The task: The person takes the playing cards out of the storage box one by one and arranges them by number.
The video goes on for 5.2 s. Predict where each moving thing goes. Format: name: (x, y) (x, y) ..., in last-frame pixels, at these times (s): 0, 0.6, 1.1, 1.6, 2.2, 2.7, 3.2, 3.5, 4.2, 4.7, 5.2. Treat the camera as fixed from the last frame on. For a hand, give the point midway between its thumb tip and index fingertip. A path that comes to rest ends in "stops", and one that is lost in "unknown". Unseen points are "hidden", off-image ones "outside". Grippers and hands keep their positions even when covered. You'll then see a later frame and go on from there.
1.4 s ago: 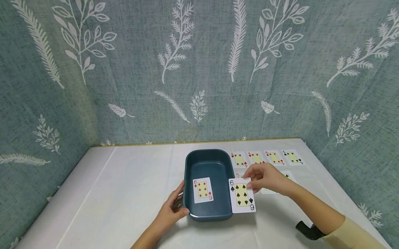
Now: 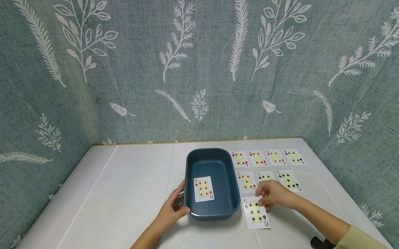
right hand: (251, 200) (252, 201) (252, 202) (246, 190) (235, 178) (221, 175) (208, 175) (203, 176) (199, 180) (200, 185) (199, 181)

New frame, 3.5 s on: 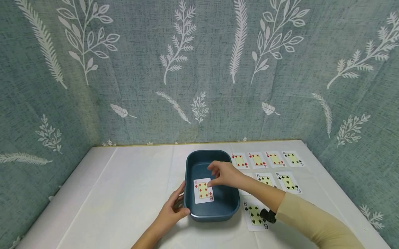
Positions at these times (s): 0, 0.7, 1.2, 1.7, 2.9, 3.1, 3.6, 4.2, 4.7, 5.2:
six of diamonds playing card: (203, 190) (203, 190) (204, 191) (202, 190) (205, 180) (208, 178) (221, 178) (238, 184) (256, 190) (271, 198)
right hand: (203, 177) (199, 182) (200, 187) (199, 182) (203, 170) (207, 169) (219, 168) (235, 172) (252, 178) (267, 185)

